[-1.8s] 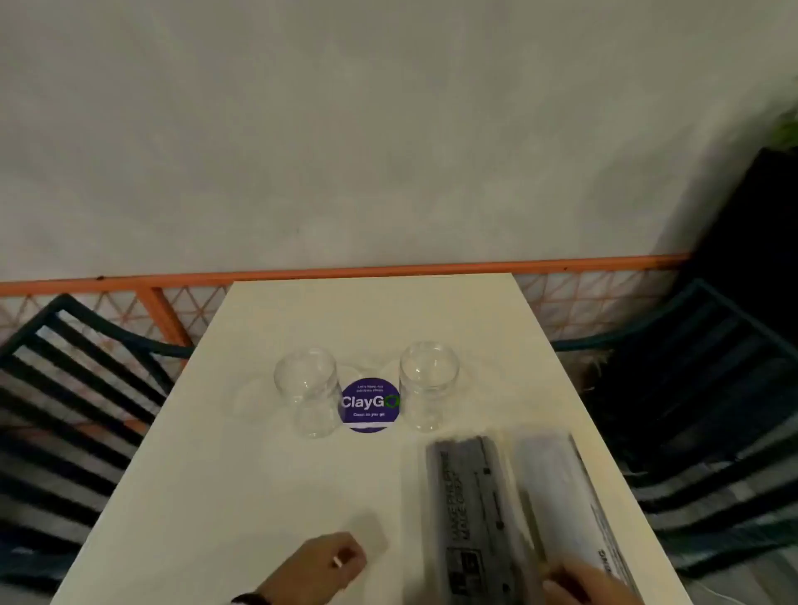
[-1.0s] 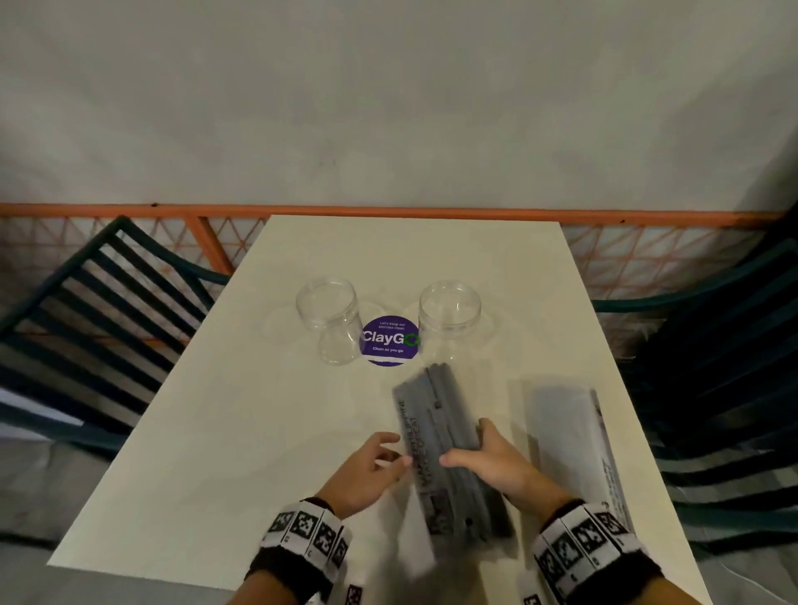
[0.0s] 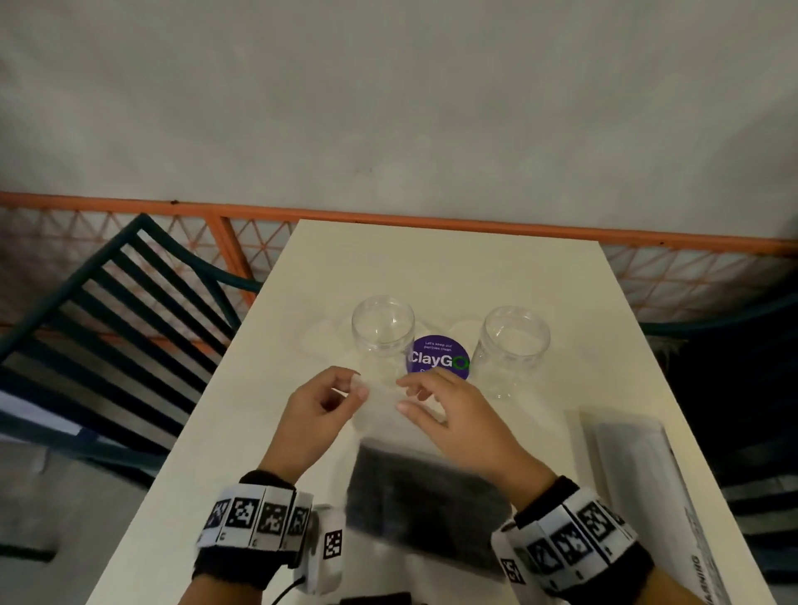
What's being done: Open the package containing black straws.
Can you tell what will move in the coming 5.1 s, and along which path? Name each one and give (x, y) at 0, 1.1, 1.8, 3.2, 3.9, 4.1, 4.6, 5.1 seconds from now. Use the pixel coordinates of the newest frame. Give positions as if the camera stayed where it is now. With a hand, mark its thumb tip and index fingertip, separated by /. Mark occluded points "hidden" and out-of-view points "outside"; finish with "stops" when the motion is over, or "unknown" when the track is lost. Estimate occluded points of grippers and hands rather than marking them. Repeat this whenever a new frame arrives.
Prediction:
frosted plastic straw bag: (418, 480) (418, 477) (383, 450) (387, 439) (384, 441) (390, 433) (404, 422) (407, 424)
bundle of black straws: (426, 508) (422, 520) (378, 483) (385, 480) (374, 484) (393, 474) (403, 463) (405, 471)
left hand: (366, 387)/(366, 386) (332, 381)/(334, 381) (301, 365)/(286, 365) (314, 369)/(317, 371) (336, 365)/(361, 379) (325, 397)/(344, 382) (340, 394)/(343, 390) (356, 413)/(353, 426)
right hand: (397, 402)/(393, 379) (429, 424)/(432, 420) (493, 427)/(492, 421) (468, 381)/(453, 373) (450, 391)/(440, 392) (453, 399)/(434, 391) (461, 377)/(466, 373) (469, 416)/(456, 419)

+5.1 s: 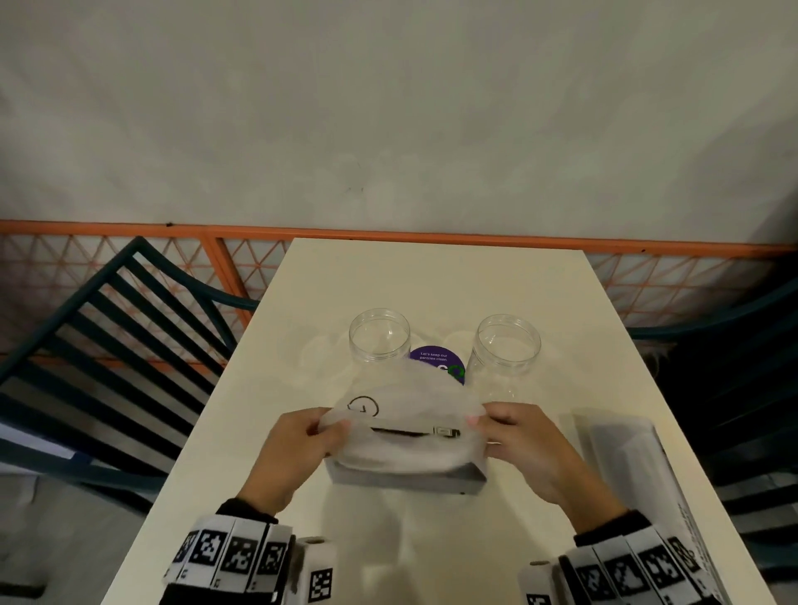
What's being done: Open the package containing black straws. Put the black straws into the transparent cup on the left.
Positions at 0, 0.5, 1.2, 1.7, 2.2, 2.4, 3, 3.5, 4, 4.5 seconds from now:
frosted plastic straw bag: (407, 430) (403, 438) (402, 444) (398, 441) (404, 445) (401, 443) (406, 441) (414, 443) (403, 449) (391, 391)
bundle of black straws: (407, 475) (405, 468) (403, 472) (399, 430) (403, 466) (402, 455) (409, 439) (423, 433) (406, 440) (371, 421)
left hand: (357, 421)/(354, 434) (329, 418)/(343, 409) (317, 425)/(316, 425) (315, 414)/(335, 424) (345, 432)/(349, 441) (357, 438)/(351, 440) (328, 443)/(318, 422) (341, 447)/(374, 456) (336, 442)/(354, 410) (350, 423)/(377, 395)
right hand: (466, 419)/(453, 423) (478, 419)/(480, 413) (483, 411)/(493, 403) (478, 430)/(467, 423) (487, 432)/(482, 433) (470, 420)/(475, 420) (484, 406)/(484, 413) (471, 424)/(478, 421) (461, 468)/(458, 439) (368, 428)/(345, 401)

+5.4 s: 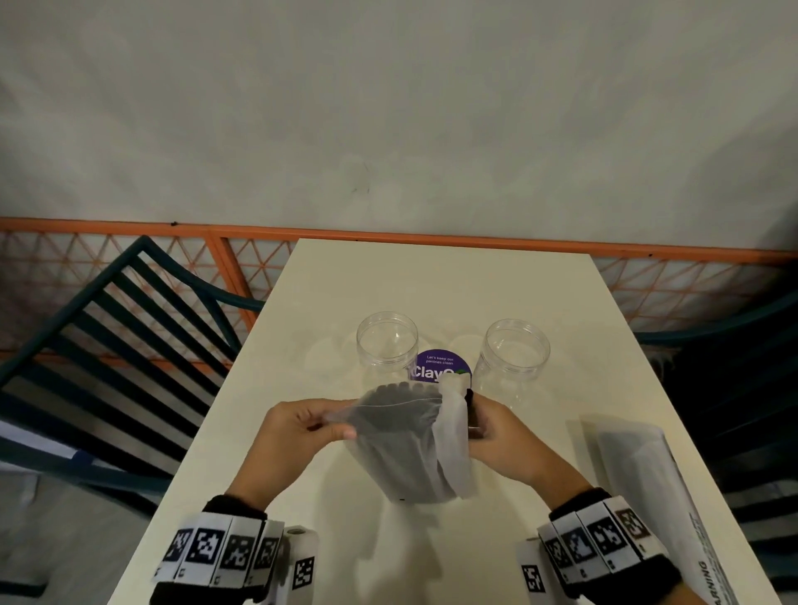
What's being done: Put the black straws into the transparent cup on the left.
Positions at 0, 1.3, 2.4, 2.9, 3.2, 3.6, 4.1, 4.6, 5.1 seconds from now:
frosted plastic straw bag: (409, 439) (402, 439) (390, 450) (388, 457) (394, 463) (402, 452) (403, 451) (422, 455) (418, 462)
bundle of black straws: (409, 439) (429, 413) (414, 409) (397, 404) (390, 396) (392, 404) (384, 384) (407, 383) (399, 389)
left hand: (355, 431)/(366, 407) (375, 439)/(371, 384) (369, 401)/(361, 419) (328, 398)/(346, 382) (338, 430)/(334, 387) (362, 436)/(340, 406) (384, 426)/(351, 425) (415, 455)/(400, 446) (404, 454)/(395, 457)
right hand: (439, 439)/(432, 404) (410, 441)/(420, 384) (401, 455)/(410, 390) (426, 493)/(422, 410) (442, 471)/(432, 418) (451, 435)/(454, 423) (438, 429)/(443, 419) (449, 418)/(448, 423) (424, 477)/(425, 419)

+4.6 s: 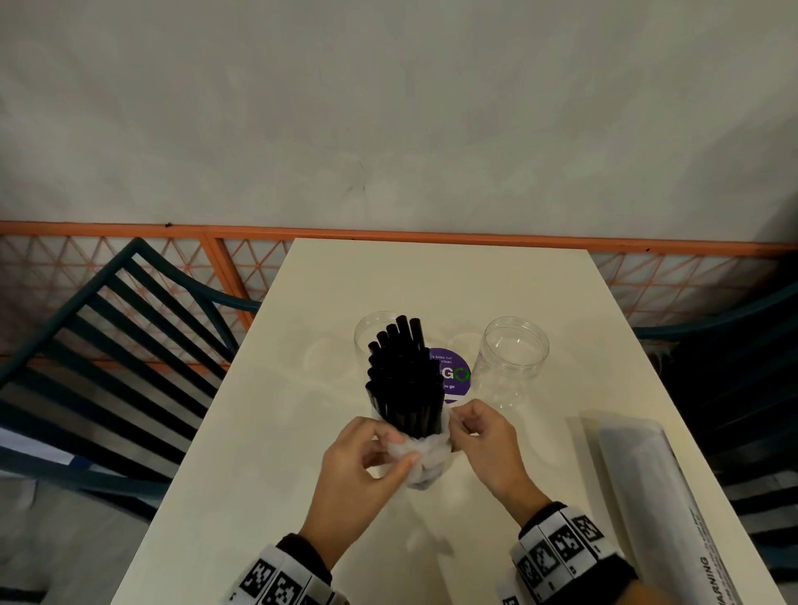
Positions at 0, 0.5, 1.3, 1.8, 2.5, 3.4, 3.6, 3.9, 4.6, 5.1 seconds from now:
frosted plastic straw bag: (421, 457) (418, 464) (447, 477) (440, 468) (475, 407) (426, 232) (394, 251) (379, 285) (386, 263) (387, 241)
bundle of black straws: (405, 384) (398, 390) (448, 416) (433, 415) (415, 380) (392, 304) (387, 317) (382, 309) (385, 330) (385, 330)
left hand: (415, 457)/(400, 448) (404, 455)/(395, 459) (463, 412)/(442, 377) (444, 406)/(437, 382) (388, 356)/(381, 311) (410, 330)/(365, 313) (410, 344)/(369, 318) (372, 371)/(335, 313) (337, 290)/(339, 272) (344, 285)/(336, 275)
right hand: (448, 418)/(448, 423) (424, 479)/(424, 419) (440, 470)/(438, 443) (423, 470)/(429, 436) (479, 402)/(476, 367) (403, 286)/(390, 274) (383, 325)/(365, 308) (381, 359)/(357, 348) (420, 315)/(400, 298) (444, 290)/(451, 254)

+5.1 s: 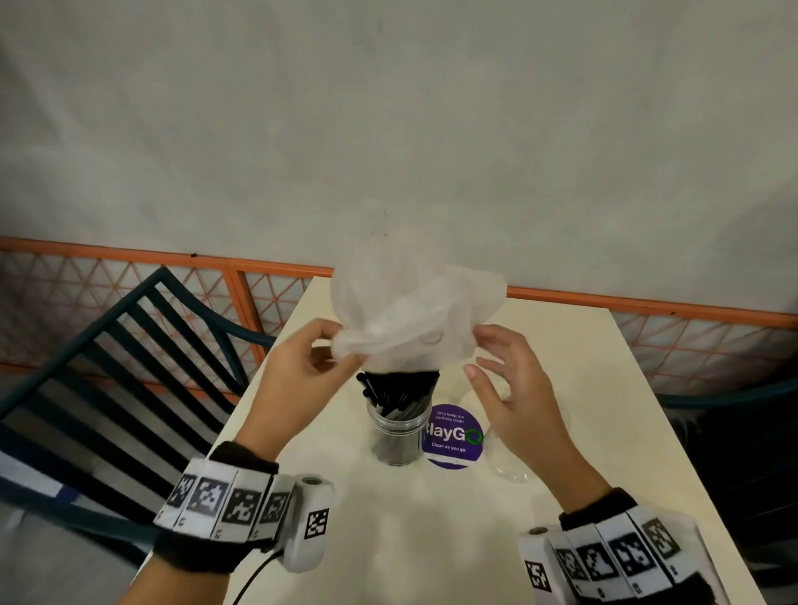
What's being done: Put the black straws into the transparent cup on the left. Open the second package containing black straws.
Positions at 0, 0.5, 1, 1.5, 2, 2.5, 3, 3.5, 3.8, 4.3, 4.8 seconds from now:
frosted plastic straw bag: (409, 312) (427, 459) (433, 574) (381, 573) outside (281, 553) (293, 553) (294, 574) stops
black-zip package of black straws: (683, 536) (683, 536) (683, 536) (683, 536) (683, 536) (683, 536) (683, 536) (683, 536) outside outside outside
left hand: (361, 350)/(354, 339) (405, 552)/(375, 529) (351, 599)/(346, 595) outside outside/(249, 590) outside outside/(274, 560) outside/(301, 593) outside (514, 575)/(493, 526) outside/(473, 599)
right hand: (464, 363)/(474, 327) (477, 482)/(511, 490) (517, 539)/(494, 544) (482, 551)/(482, 558) outside outside/(349, 586) outside (591, 602)/(596, 575) outside outside/(578, 572) (639, 574)/(635, 559)

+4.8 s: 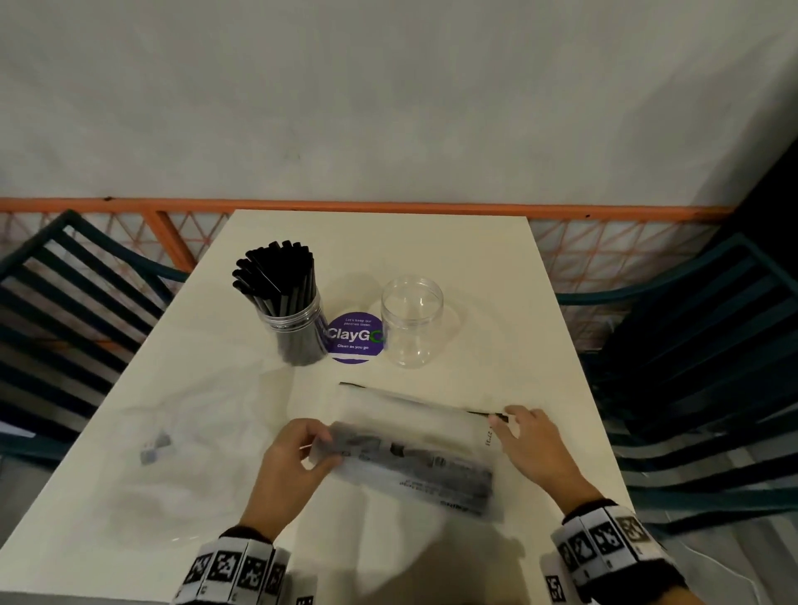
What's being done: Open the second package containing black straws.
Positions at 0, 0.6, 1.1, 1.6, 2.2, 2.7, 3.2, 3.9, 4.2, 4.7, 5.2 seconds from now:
black-zip package of black straws: (411, 455) (395, 455) (430, 459) (448, 441) (443, 454) (446, 461) (439, 442) (429, 434) (430, 432) (420, 426) (423, 417)
left hand: (336, 459)/(331, 443) (396, 396)/(400, 391) (466, 378)/(459, 376) (361, 365)/(358, 367) (364, 369)/(343, 359) (354, 369)/(366, 367) (348, 360)/(366, 351) (355, 375)/(360, 377) (364, 371)/(375, 365) (367, 377)/(345, 348) (339, 377)/(339, 385)
right hand: (491, 418)/(499, 412) (469, 383)/(466, 374) (470, 378)/(466, 373) (546, 336)/(543, 337) (501, 359)/(520, 342) (487, 365)/(487, 361) (511, 366)/(512, 359) (491, 369)/(479, 367) (477, 383)/(470, 365) (489, 380)/(495, 355) (508, 364)/(504, 354)

